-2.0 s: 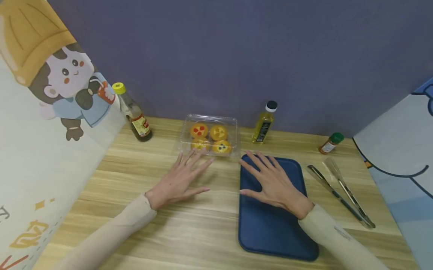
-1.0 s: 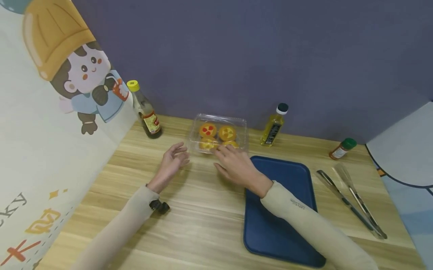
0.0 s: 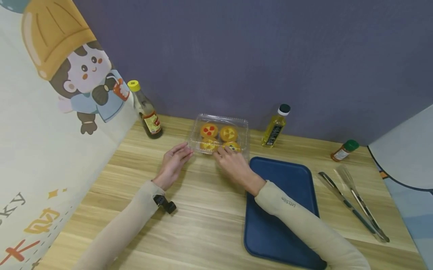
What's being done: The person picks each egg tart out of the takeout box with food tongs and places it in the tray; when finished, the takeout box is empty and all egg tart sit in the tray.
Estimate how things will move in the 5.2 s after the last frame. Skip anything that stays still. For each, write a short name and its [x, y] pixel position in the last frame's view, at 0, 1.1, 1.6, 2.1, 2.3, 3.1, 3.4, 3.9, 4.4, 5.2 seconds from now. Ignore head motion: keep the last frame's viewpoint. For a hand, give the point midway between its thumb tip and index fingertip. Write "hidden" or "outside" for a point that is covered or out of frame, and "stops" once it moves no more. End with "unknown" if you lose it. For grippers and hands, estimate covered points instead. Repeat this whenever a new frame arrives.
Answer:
clear plastic takeout box: [219, 138] [218, 140] [220, 140] [225, 136] [226, 136] [224, 142] [221, 152] [217, 164] stops
egg tart with yellow fruit: [208, 146] [208, 148] [215, 146] [215, 146] [215, 146] [214, 156] [209, 170] [203, 186] stops
egg tart with red fruit: [209, 131] [208, 134] [212, 133] [212, 133] [212, 133] [212, 140] [208, 153] [203, 166] stops
egg tart with orange fruit: [229, 133] [228, 136] [231, 135] [231, 135] [231, 135] [232, 143] [229, 156] [225, 170] stops
egg tart with blueberries: [232, 147] [233, 150] [236, 149] [238, 147] [238, 147] [236, 159] [233, 175] [227, 192] [228, 188] [228, 188]
left hand: [189, 147] [189, 152] [188, 151] [195, 134] [197, 132] [193, 142] [190, 153] [184, 166] stops
right hand: [221, 155] [220, 155] [219, 148] [237, 134] [242, 130] [260, 118] [259, 124] [252, 152] [250, 156] [252, 158]

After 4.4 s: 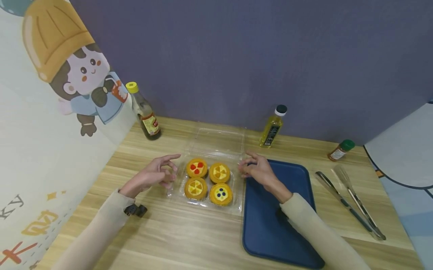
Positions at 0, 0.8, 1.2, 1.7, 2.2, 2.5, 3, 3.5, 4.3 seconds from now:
metal food tongs: [353, 203] [353, 203] [353, 203] [353, 203] [353, 203] [353, 203] [343, 192] [342, 190] [326, 177]
right hand: [245, 159] [247, 161] [263, 166] [308, 172] [354, 187] [364, 196] [354, 195] [352, 193] [328, 182]

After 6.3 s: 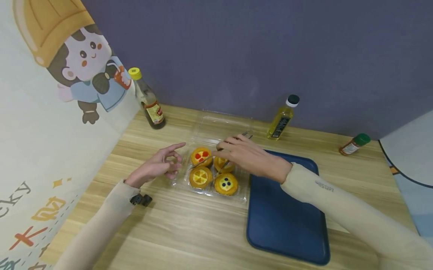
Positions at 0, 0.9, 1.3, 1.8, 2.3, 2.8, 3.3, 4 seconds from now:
metal food tongs: [222, 155] [217, 157] [221, 158] [246, 155] [295, 149] [300, 158] stops
egg tart with yellow fruit: [200, 178] [200, 178] [201, 176] [216, 169] [257, 153] [267, 159] stops
right hand: [222, 158] [218, 158] [225, 159] [247, 158] [291, 151] [299, 159] [297, 159] [294, 158]

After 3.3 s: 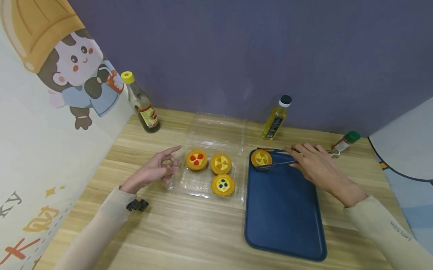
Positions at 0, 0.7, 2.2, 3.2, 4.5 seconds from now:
metal food tongs: [293, 157] [292, 155] [221, 155] [223, 162] [250, 164]
egg tart with red fruit: [197, 159] [197, 159] [197, 159] [197, 167] [219, 163]
right hand: [291, 158] [288, 157] [219, 157] [219, 165] [249, 165]

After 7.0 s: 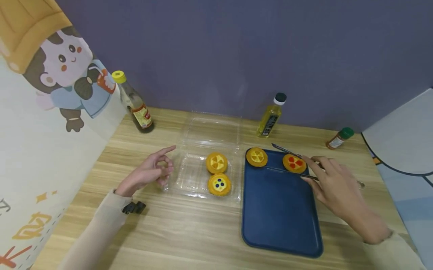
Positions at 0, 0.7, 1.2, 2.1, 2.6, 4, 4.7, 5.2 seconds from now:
metal food tongs: [313, 169] [267, 166] [250, 165] [238, 164] [230, 162] [228, 162] [270, 168] [297, 183]
egg tart with orange fruit: [216, 163] [216, 163] [216, 163] [209, 163] [202, 165] [200, 162] [237, 160] [263, 174]
right hand: [305, 168] [263, 169] [245, 166] [236, 165] [227, 164] [224, 163] [266, 170] [293, 184]

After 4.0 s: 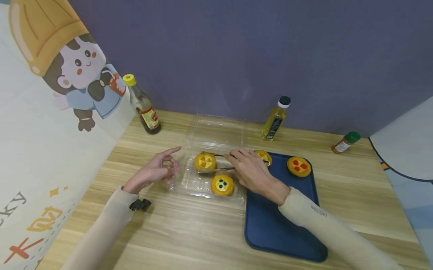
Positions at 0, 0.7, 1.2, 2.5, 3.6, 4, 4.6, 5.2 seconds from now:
metal food tongs: [232, 163] [274, 169] [300, 185] [293, 194] [266, 177] [257, 177] [249, 170] [246, 170]
egg tart with orange fruit: [205, 162] [241, 161] [266, 175] [257, 186] stops
egg tart with blueberries: [223, 185] [223, 185] [223, 185] [223, 185] [223, 185] [223, 185] [219, 174] [220, 173]
right hand: [228, 164] [269, 172] [297, 186] [289, 196] [262, 179] [251, 180] [245, 172] [243, 172]

